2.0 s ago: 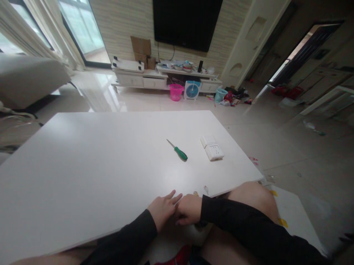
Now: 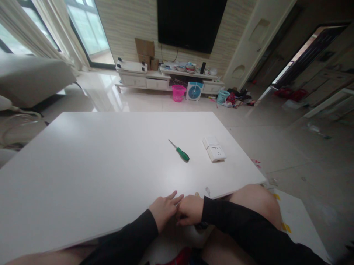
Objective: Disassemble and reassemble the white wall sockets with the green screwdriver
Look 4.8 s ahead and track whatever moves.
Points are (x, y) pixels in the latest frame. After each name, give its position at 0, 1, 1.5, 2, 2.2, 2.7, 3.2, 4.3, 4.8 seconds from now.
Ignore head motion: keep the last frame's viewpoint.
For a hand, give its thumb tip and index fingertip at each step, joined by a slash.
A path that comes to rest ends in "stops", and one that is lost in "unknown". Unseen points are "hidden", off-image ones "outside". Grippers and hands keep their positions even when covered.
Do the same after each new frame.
white wall socket: (216, 154) (216, 154) (210, 155) (210, 151) (195, 160) (177, 179) (173, 183) (169, 185) (169, 185)
white wall switch box: (211, 142) (211, 142) (211, 142) (211, 142) (211, 142) (211, 142) (211, 142) (180, 155) (160, 167)
left hand: (175, 212)/(182, 206) (172, 210)/(174, 214) (172, 211)/(176, 215) (173, 211)/(174, 215) (173, 210)/(175, 215) (172, 211)/(173, 211) (171, 199)/(171, 174) (174, 180)/(168, 164) (160, 167)/(153, 162)
right hand: (178, 226)/(182, 223) (209, 154)/(210, 147) (208, 153)/(215, 144) (209, 151)/(214, 140) (196, 160)/(199, 147) (177, 187)/(177, 168) (190, 157)/(191, 148) (180, 163)/(184, 143) (166, 187)/(169, 161)

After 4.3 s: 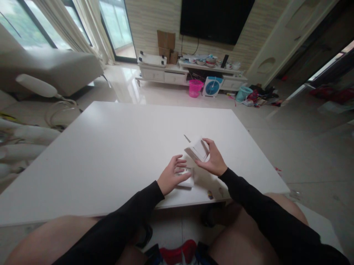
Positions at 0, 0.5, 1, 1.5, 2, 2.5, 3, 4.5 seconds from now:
white wall socket: (186, 180) (186, 180) (183, 177) (182, 176) (182, 176) (181, 176) (181, 173) (177, 169)
white wall switch box: (197, 151) (178, 160) (165, 153) (168, 147) (162, 140) (174, 141) stops
left hand: (190, 174)/(184, 158) (178, 160)/(170, 155) (163, 148)/(157, 149) (169, 156)/(161, 143) (162, 148)/(155, 135) (168, 153)/(171, 140) (180, 159)/(182, 148) (107, 152)/(94, 141)
right hand: (196, 159)/(202, 139) (181, 180)/(186, 155) (189, 188)/(182, 169) (189, 186)/(182, 168) (188, 185)/(182, 167) (187, 185)/(181, 168) (186, 182)/(183, 165) (186, 177)/(181, 165)

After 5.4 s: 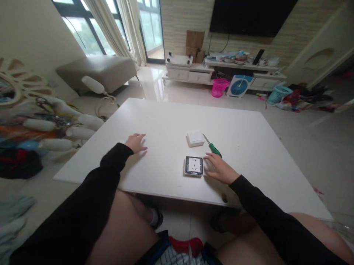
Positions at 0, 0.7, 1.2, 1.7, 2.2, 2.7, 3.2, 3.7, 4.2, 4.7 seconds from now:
green screwdriver: (212, 147) (218, 145) (224, 150) (219, 150) (218, 152) stops
left hand: (147, 148)/(145, 136) (186, 176)/(191, 159) (187, 176)/(191, 159) stops
right hand: (207, 171)/(203, 159) (221, 149)/(222, 146) (230, 148)/(237, 142) (222, 151)/(229, 144) (221, 156)/(226, 146) stops

